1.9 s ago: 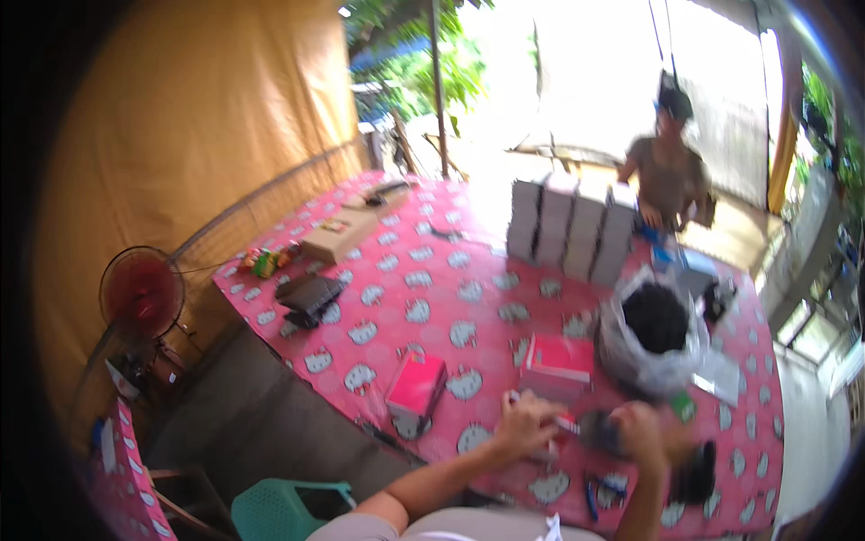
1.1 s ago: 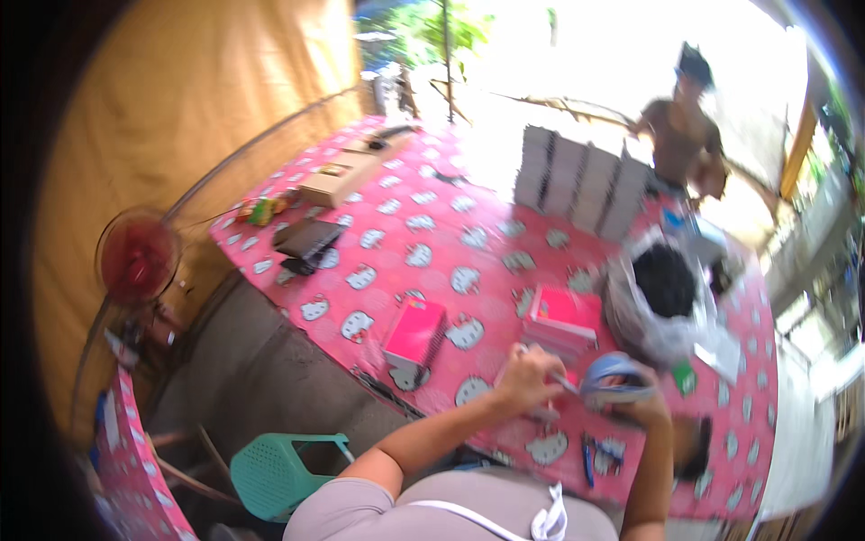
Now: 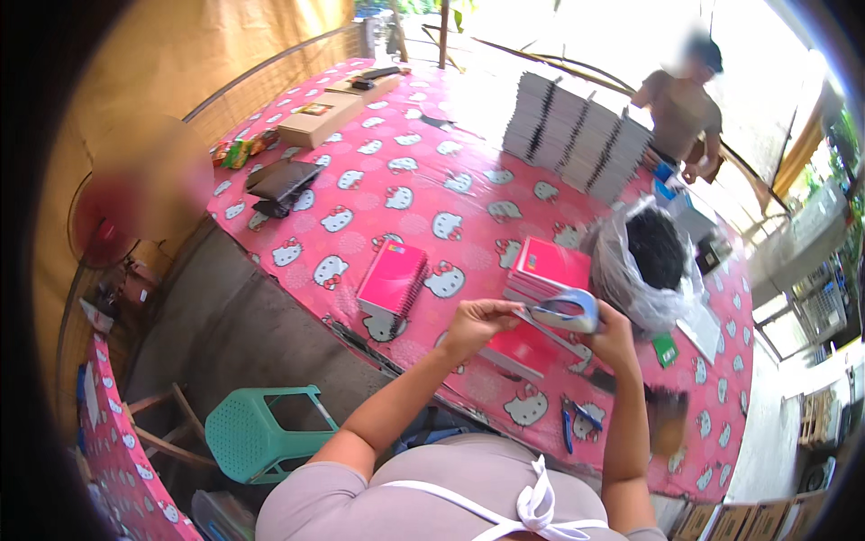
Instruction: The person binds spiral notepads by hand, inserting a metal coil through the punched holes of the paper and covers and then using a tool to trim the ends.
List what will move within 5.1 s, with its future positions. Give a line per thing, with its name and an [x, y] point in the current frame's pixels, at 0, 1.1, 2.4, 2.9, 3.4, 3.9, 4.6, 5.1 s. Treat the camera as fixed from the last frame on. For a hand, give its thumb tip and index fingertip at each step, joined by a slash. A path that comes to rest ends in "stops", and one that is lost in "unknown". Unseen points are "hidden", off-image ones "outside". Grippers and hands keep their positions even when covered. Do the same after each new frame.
blue-strapped slide sandal: [565, 312] [614, 368] stops
blue-handled cutting pliers: [574, 419] [573, 399] [577, 399] [579, 415] stops
pink notepad: [537, 338] [533, 341] [389, 269] [397, 275] stops
pink notepad: [515, 357] [515, 357] [515, 357] [561, 349] [547, 341] stops
left hand: [512, 324]/[520, 307] [536, 354]/[532, 343] [359, 269]/[354, 276] [404, 283]/[383, 253] [552, 344]/[552, 336] [557, 351]/[558, 343] [554, 355]/[553, 341] [547, 351]/[549, 340]
right hand: [582, 332]/[585, 311] [564, 406]/[575, 389] [566, 394]/[587, 379] [566, 355]/[582, 350] [582, 364]/[600, 353] [663, 398]/[663, 399] [570, 366]/[570, 354] [562, 356]/[573, 352]

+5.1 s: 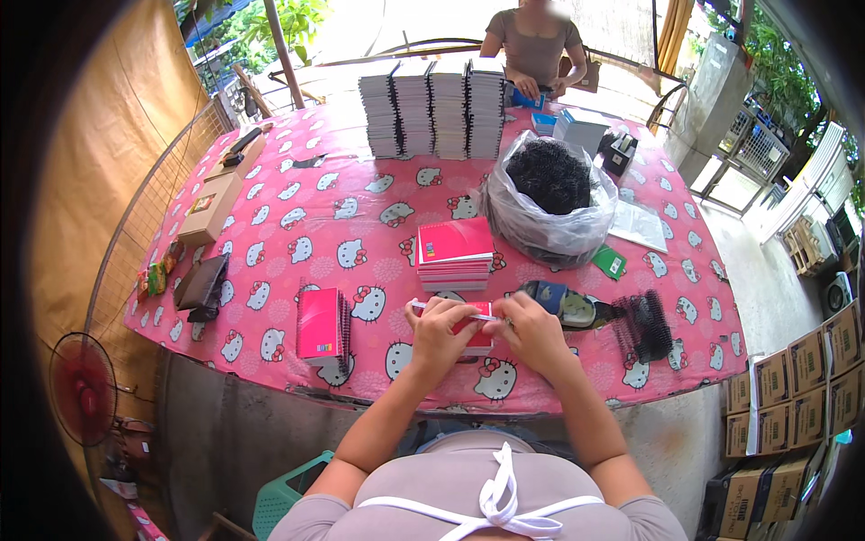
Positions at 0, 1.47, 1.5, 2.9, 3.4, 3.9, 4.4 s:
blue-strapped slide sandal: [566, 306] [520, 272] [523, 277] [546, 308] stops
blue-handled cutting pliers: [543, 366] [543, 366] [543, 366] [542, 362] [489, 341] [548, 374] hidden
pink notepad: [469, 321] [453, 328] [451, 329] [466, 308] [455, 305] [402, 320] [304, 312]
black spiral coil: [495, 319] [473, 311] [471, 313] [479, 297] [473, 295] [436, 312] [308, 312]
left hand: [480, 324]/[475, 313] [458, 313]/[451, 290] [455, 313]/[447, 290] [452, 303]/[445, 289] [458, 318]/[456, 305] [430, 325]/[422, 311] [281, 351]/[276, 336]
right hand: [493, 322]/[503, 313] [518, 290]/[511, 264] [513, 292]/[505, 266] [541, 376]/[554, 348] [494, 355]/[498, 328] [540, 376]/[549, 351] [332, 285]/[326, 263]

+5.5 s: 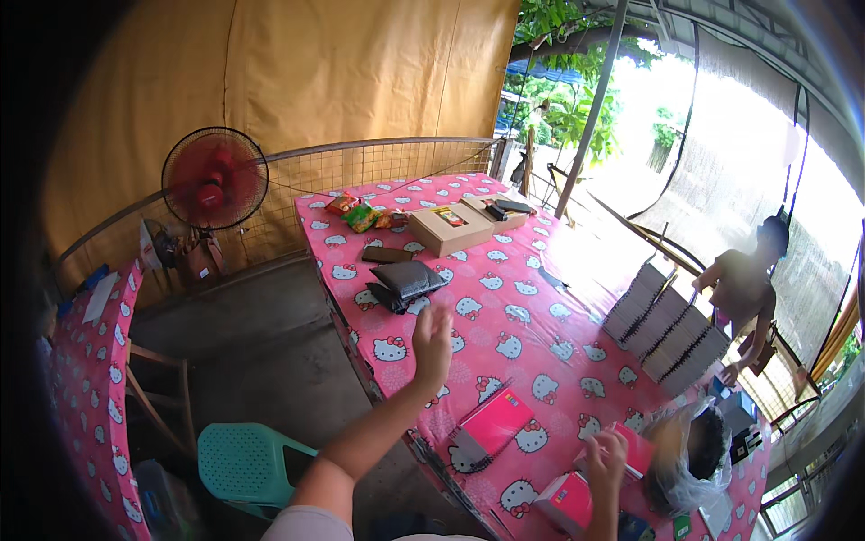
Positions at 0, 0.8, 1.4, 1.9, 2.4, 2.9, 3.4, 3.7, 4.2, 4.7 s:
pink notepad: [568, 500] [568, 500] [568, 500] [588, 511] [613, 511] [642, 520] [635, 513] [634, 515] [628, 515] [610, 513]
left hand: [445, 314]/[445, 306] [579, 429]/[553, 413] [552, 474]/[541, 472] [628, 443]/[617, 404] [574, 501]/[592, 476] [600, 513]/[605, 504] [597, 520]/[601, 510] stops
right hand: [585, 440]/[592, 437] [577, 477]/[572, 476] [573, 496]/[558, 494] [584, 518]/[588, 513] [580, 515]/[596, 509] outside [614, 529]/[622, 521] stops

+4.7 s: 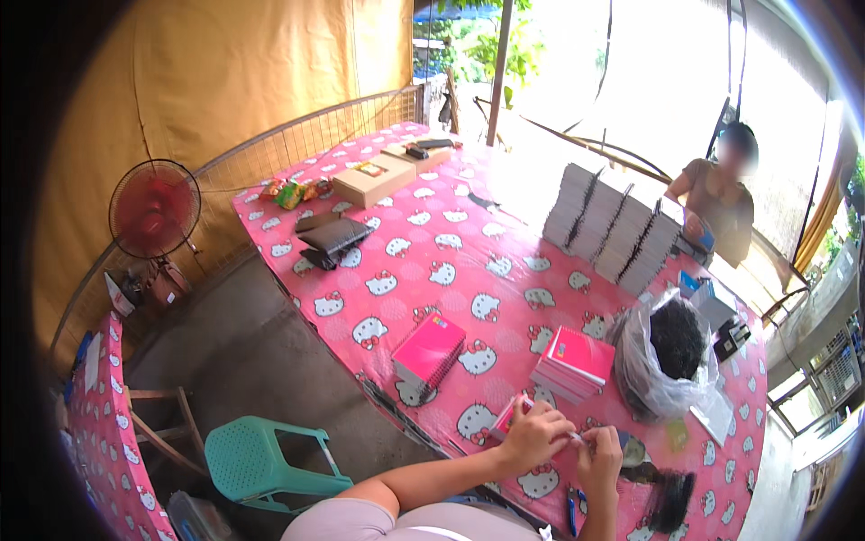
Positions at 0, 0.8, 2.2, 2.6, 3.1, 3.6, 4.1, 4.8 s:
blue-strapped slide sandal: [627, 453] [603, 448] [584, 405] [624, 414] [619, 426] [614, 438] [609, 450] [609, 450]
pink notepad: [547, 425] [563, 428] [532, 429] [540, 427] [503, 444] [441, 415] [428, 410] [424, 349]
black spiral coil: [574, 438] [566, 434] [560, 425] [564, 417] hidden hidden hidden [413, 332]
left hand: [567, 440]/[569, 429] [557, 440]/[562, 420] [537, 400]/[545, 391] [538, 390]/[544, 387] [523, 405]/[530, 396] [460, 392]/[458, 382] [431, 397]/[427, 384] [398, 348]/[397, 339]
right hand: [579, 439]/[586, 438] [614, 465]/[628, 443] [597, 414]/[601, 406] [616, 427]/[631, 417] [516, 410]/[534, 394] [463, 390]/[470, 383] [435, 394]/[437, 385] [445, 315]/[450, 317]

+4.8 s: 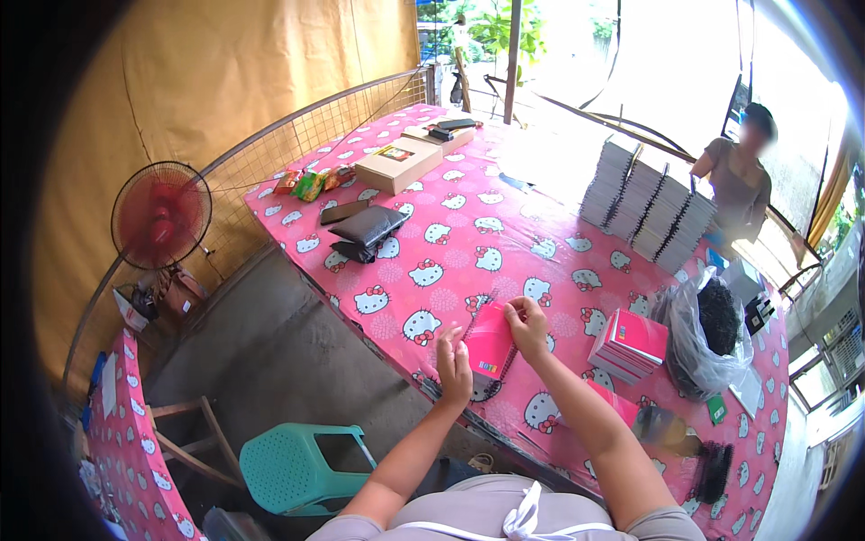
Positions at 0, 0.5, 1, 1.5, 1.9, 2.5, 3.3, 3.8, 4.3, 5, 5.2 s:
pink notepad: [608, 403] [608, 403] [612, 412] [616, 402] [625, 400] [629, 407] [625, 409] [630, 411] [632, 408] [628, 412] [626, 412]
left hand: [462, 341]/[460, 331] [451, 331]/[449, 321] [573, 371]/[572, 346] [608, 406]/[623, 376] [627, 406]/[626, 401] [632, 410]/[631, 405] [630, 416]/[628, 408] [630, 416]/[632, 405] [624, 414]/[630, 404] stops
right hand: [507, 303]/[512, 305] [539, 337]/[555, 319] [621, 414]/[638, 410] [609, 412]/[626, 409] [689, 446]/[705, 443] [704, 459]/[712, 450] [645, 412]/[649, 401] [643, 420]/[644, 407] [641, 416]/[646, 410] [636, 414]/[641, 415] [635, 414]/[637, 414]

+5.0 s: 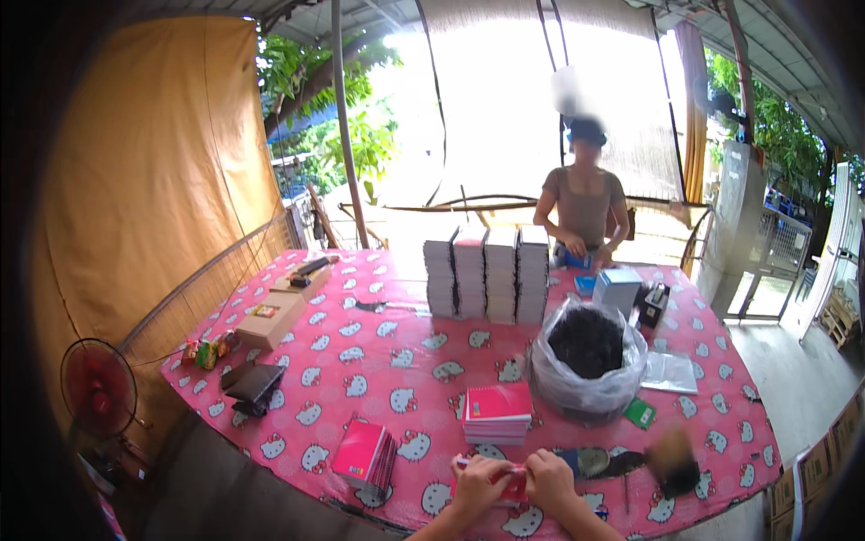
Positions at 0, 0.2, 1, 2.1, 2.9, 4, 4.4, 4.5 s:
blue-strapped slide sandal: [584, 463] [584, 463] [596, 430] [531, 434] [553, 450] stops
pink notepad: [504, 475] [504, 475] [507, 480] [507, 473] [502, 448] [530, 479] [537, 498] [528, 491]
black spiral coil: [518, 469] [516, 468] [516, 473] [524, 464] [514, 453] [540, 483] [549, 486] [531, 479]
left hand: [514, 474]/[511, 466] [513, 475]/[511, 466] [512, 478]/[507, 465] [490, 456]/[488, 436] [503, 477]/[495, 468] [527, 503]/[522, 493] [529, 500]/[533, 488] [522, 488]/[523, 477]
right hand: [524, 471]/[529, 470] [525, 471]/[528, 469] [578, 457]/[586, 434] [547, 451]/[539, 427] [564, 518]/[580, 490] [546, 500]/[547, 477] [531, 483]/[551, 446] [509, 489]/[545, 437]

